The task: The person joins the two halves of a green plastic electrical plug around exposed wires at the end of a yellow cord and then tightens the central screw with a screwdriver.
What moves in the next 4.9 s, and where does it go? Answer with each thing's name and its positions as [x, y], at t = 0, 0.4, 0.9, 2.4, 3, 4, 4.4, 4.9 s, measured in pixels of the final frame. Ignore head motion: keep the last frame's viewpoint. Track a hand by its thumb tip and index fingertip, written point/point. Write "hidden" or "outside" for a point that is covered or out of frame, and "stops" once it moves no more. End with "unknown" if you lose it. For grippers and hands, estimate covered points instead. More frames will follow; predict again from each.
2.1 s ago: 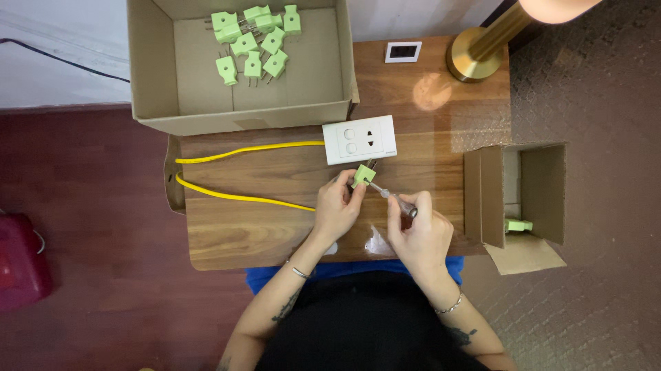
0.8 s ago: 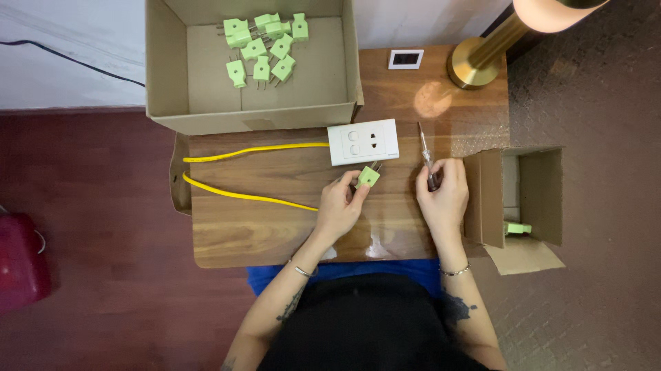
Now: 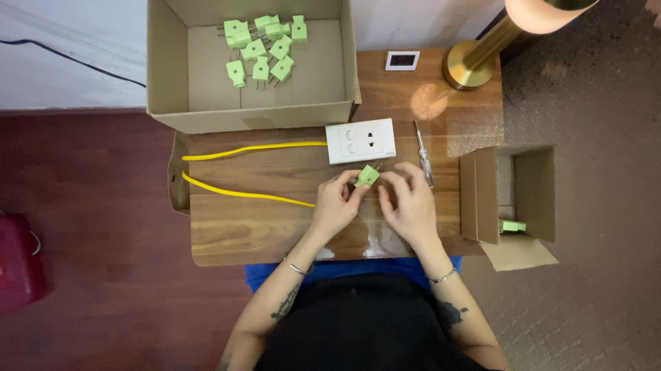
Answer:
green plug on yellow cord: [368, 176] [369, 177] [387, 135] [377, 135] stops
left hand: [364, 187]/[363, 176] [374, 184]/[364, 180] [370, 184]/[372, 180] [362, 157]/[354, 131] [361, 158]/[351, 131] [355, 146]/[341, 136] [354, 146]/[341, 134] [357, 147]/[341, 128]
right hand: [384, 186]/[385, 175] [377, 181]/[368, 168] [382, 139]/[386, 128] [366, 141]/[376, 128] stops

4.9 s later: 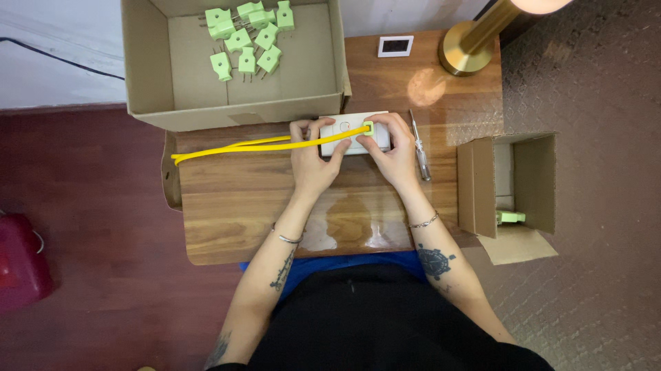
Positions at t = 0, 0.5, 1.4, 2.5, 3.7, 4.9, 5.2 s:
left hand: [350, 142]/[332, 123] [361, 156]/[342, 121] stops

